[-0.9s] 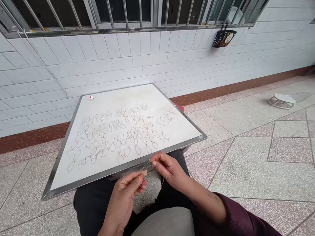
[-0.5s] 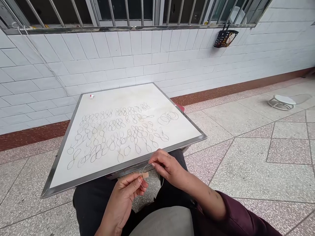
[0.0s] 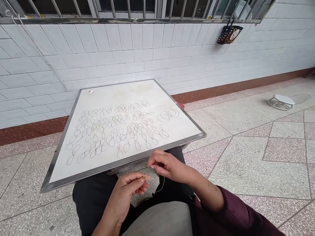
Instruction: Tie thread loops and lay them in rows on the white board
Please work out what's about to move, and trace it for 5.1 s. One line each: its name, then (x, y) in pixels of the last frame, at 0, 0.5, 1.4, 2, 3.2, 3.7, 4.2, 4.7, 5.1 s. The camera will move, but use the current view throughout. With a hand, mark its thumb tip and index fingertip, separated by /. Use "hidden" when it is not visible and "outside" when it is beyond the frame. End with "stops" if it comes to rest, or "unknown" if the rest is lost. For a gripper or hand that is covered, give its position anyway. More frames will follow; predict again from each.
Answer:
thin pale thread: (158, 182) (155, 188) (155, 188) (154, 185) (146, 184) (145, 182) (142, 183) stops
left hand: (146, 177)/(150, 179) (149, 180)/(151, 185) (147, 178)/(146, 168) (145, 178)/(142, 164) (144, 174)/(136, 162) (147, 180)/(140, 164) (144, 183)/(140, 162) (145, 180)/(137, 163) (145, 181)/(137, 163)
right hand: (152, 168)/(149, 168) (148, 175)/(145, 177) (148, 174)/(147, 178) (148, 174)/(145, 171) (151, 183)/(138, 167) (146, 184)/(143, 175) (143, 185)/(144, 177) (142, 187)/(143, 177) (140, 180)/(145, 176)

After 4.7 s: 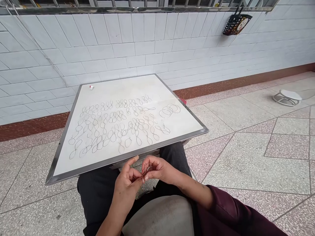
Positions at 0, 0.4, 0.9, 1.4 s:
thin pale thread: (144, 176) (144, 176) (141, 171) (141, 170)
left hand: (146, 174)/(138, 158) (146, 176)/(138, 158) (142, 170)/(132, 154) (143, 170)/(132, 154)
right hand: (143, 180)/(145, 171) (141, 174)/(146, 171) (138, 167)/(143, 168) (139, 168)/(143, 168)

